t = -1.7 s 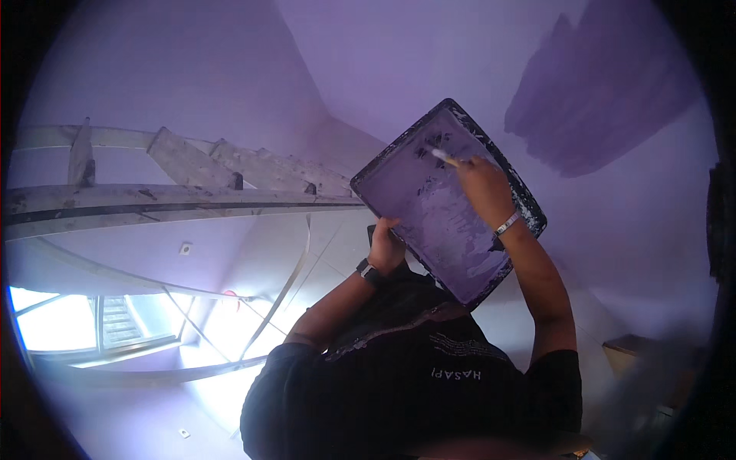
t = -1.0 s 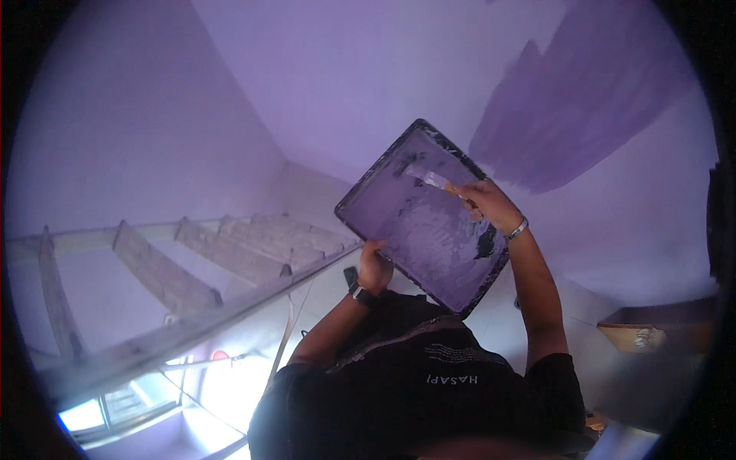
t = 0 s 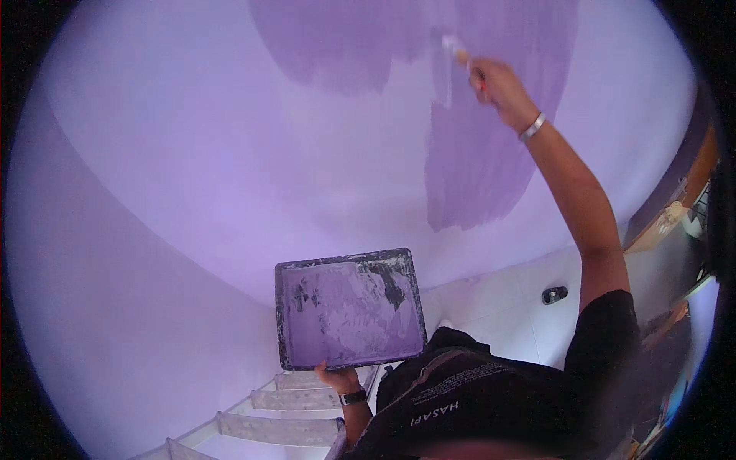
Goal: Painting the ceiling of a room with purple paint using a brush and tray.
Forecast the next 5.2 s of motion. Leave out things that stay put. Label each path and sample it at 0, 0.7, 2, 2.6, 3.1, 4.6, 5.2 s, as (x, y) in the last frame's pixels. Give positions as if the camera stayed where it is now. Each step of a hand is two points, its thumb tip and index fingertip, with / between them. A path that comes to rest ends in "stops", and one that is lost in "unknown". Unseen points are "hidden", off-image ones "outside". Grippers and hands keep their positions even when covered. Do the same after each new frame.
black paint tray: (350, 310) (348, 307) (349, 306) (353, 310) (344, 310) (349, 331) (325, 348)
paintbrush with orange-tipped handle: (460, 54) (455, 63) outside outside (429, 120) (444, 271) (397, 310)
left hand: (324, 362)/(322, 347) (323, 359)/(322, 343) (323, 358)/(320, 342) (327, 363)/(324, 347) (319, 360)/(317, 345) (326, 374)/(325, 357) (307, 380)/(309, 364)
right hand: (474, 71)/(474, 85) (467, 75)/(465, 87) (459, 17)/(455, 21) (457, 15)/(466, 25) (435, 115)/(436, 115) (448, 277)/(442, 278) (410, 318)/(414, 300)

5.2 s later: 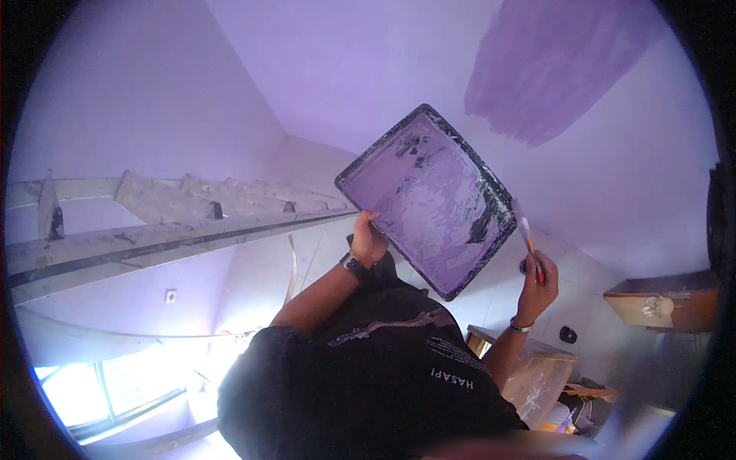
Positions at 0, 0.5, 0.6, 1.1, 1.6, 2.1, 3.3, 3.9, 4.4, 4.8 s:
black paint tray: (428, 202) (410, 191) (410, 185) (410, 182) (399, 181) (441, 191) (458, 195) (462, 196) (464, 190) (477, 200)
paintbrush with orange-tipped handle: (529, 242) (422, 158) (424, 147) (411, 152) (398, 153) (550, 167) (633, 213) (638, 216) (627, 217) (704, 208)
left hand: (378, 213)/(390, 201) (369, 207)/(381, 195) (371, 204)/(382, 191) (372, 202)/(382, 192) (364, 201)/(373, 188) (391, 213)/(400, 197) (404, 210)/(412, 196) (408, 210)/(416, 197) (410, 205)/(418, 192) (423, 216)/(428, 199)
right hand: (534, 259)/(549, 250) (437, 163)/(438, 155) (431, 151)/(433, 145) (424, 152)/(426, 145) (408, 159)/(409, 152) (577, 183)/(570, 177) (636, 233)/(639, 224) (643, 233)/(644, 223) (636, 230)/(637, 221) (697, 225)/(702, 214)

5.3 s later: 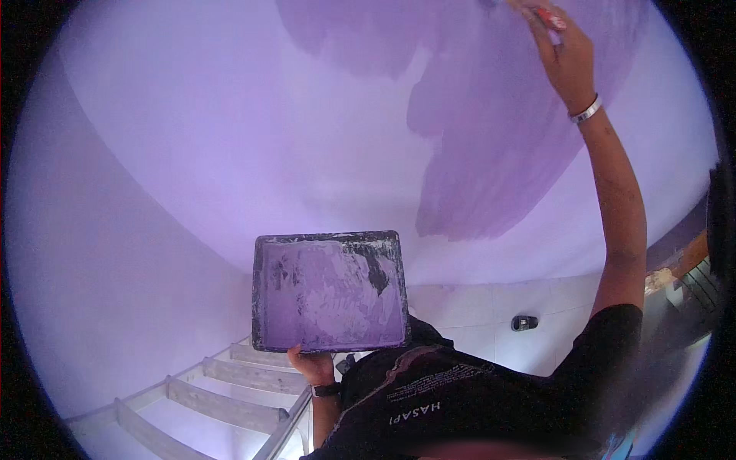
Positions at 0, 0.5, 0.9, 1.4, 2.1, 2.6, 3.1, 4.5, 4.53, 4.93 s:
paintbrush with orange-tipped handle: (527, 8) (443, 83) (452, 107) (439, 20) (422, 46) (452, 7) (435, 29) (461, 48) (447, 57) (442, 50)
right hand: (528, 23)/(518, 13) (460, 94)/(453, 84) (460, 125)/(452, 112) (438, 35)/(432, 18) (430, 69)/(428, 58) (434, 15)/(434, 1) (438, 35)/(434, 28) (454, 51)/(452, 38) (452, 65)/(450, 52) (451, 53)/(447, 48)

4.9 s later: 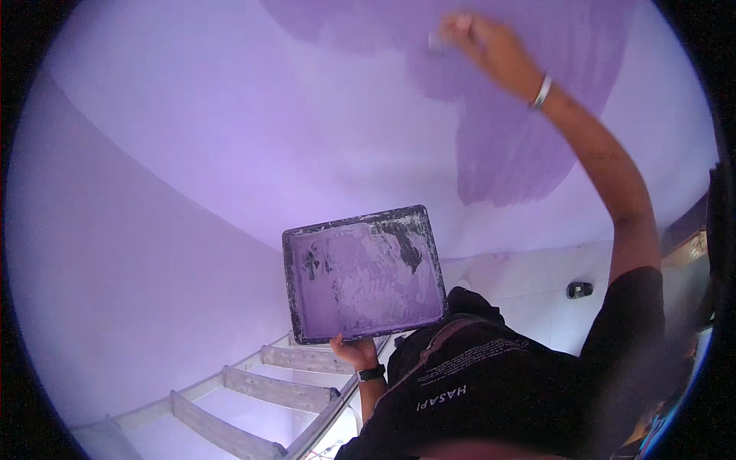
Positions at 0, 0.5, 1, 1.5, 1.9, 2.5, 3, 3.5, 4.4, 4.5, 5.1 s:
black paint tray: (365, 276) (363, 274) (362, 314) (344, 316) (329, 326) (326, 325) (342, 304) (351, 297) (353, 292) (352, 292) (351, 286)
paintbrush with orange-tipped handle: (445, 33) (430, 155) (461, 235) (323, 303) (291, 327) (295, 315) (356, 236) (397, 190) (435, 107) (425, 128) (410, 106)
left hand: (342, 335)/(338, 317) (339, 334)/(336, 315) (342, 363)/(339, 345) (330, 355)/(329, 337) (321, 358)/(320, 341) (319, 355)/(319, 341) (327, 350)/(326, 333) (331, 345)/(330, 328) (333, 342)/(332, 326) (332, 342)/(331, 326) (330, 336)/(330, 319)
right hand: (455, 36)/(451, 29) (436, 164)/(428, 156) (477, 237)/(473, 228) (334, 304)/(320, 299) (299, 329)/(292, 326) (298, 305)/(297, 306) (379, 221)/(373, 220) (406, 203)/(401, 197) (450, 125)/(443, 114) (444, 145)/(438, 136) (429, 122)/(424, 111)

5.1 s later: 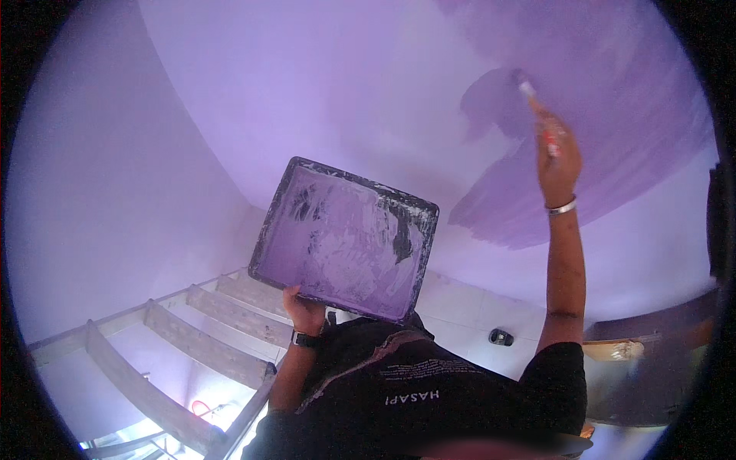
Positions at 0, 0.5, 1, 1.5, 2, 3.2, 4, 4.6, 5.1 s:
black paint tray: (346, 242) (344, 247) (345, 240) (343, 242) (346, 239) (347, 237) (354, 235) (379, 230) (363, 249)
paintbrush with orange-tipped handle: (536, 106) (531, 73) (484, 109) (466, 142) (486, 98) (521, 34) (532, 117) (541, 88) (492, 212)
left hand: (298, 286)/(303, 267) (296, 292)/(301, 272) (298, 285)/(303, 267) (296, 287)/(301, 268) (297, 285)/(303, 267) (300, 284)/(303, 264) (304, 284)/(309, 264) (331, 280)/(331, 261) (314, 299)/(317, 277)
right hand: (542, 131)/(545, 119) (543, 87)/(544, 75) (496, 110)/(494, 104) (475, 143)/(473, 136) (490, 117)/(489, 104) (528, 50)/(524, 39) (533, 137)/(531, 124) (544, 107)/(542, 94) (495, 219)/(493, 212)

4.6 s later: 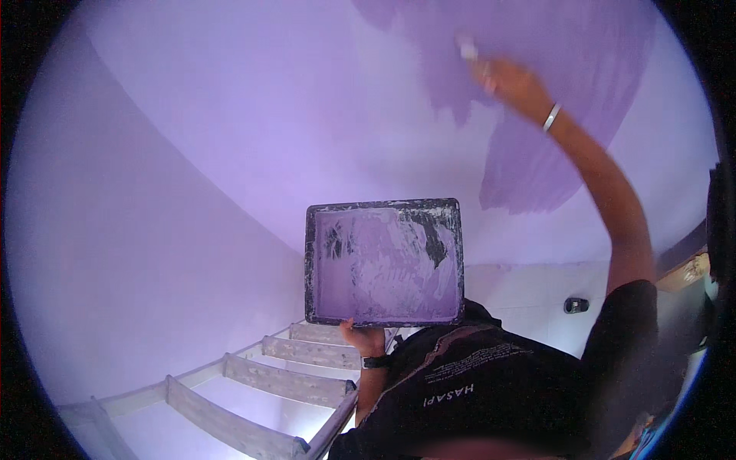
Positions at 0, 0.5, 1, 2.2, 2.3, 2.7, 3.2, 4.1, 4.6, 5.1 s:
black paint tray: (384, 263) (371, 286) (350, 308) (317, 311) (315, 306) (318, 288) (324, 291) (339, 293) (338, 292) (340, 286)
paintbrush with orange-tipped handle: (475, 62) (478, 214) (424, 277) (292, 295) (279, 281) (281, 249) (307, 249) (364, 168) (372, 180) (375, 142)
left hand: (352, 320)/(352, 302) (341, 339)/(341, 320) (326, 350)/(329, 331) (311, 342)/(314, 325) (309, 339)/(312, 323) (310, 327)/(313, 312) (313, 327)/(318, 310) (321, 337)/(322, 319) (319, 337)/(320, 319) (319, 331)/(320, 313)
right hand: (488, 82)/(479, 69) (483, 221)/(480, 214) (444, 275)/(439, 268) (296, 293)/(291, 288) (283, 283)/(278, 278) (286, 250)/(283, 248) (309, 230)/(313, 231) (370, 173)/(371, 163) (378, 182)/(378, 170) (386, 159)/(381, 143)

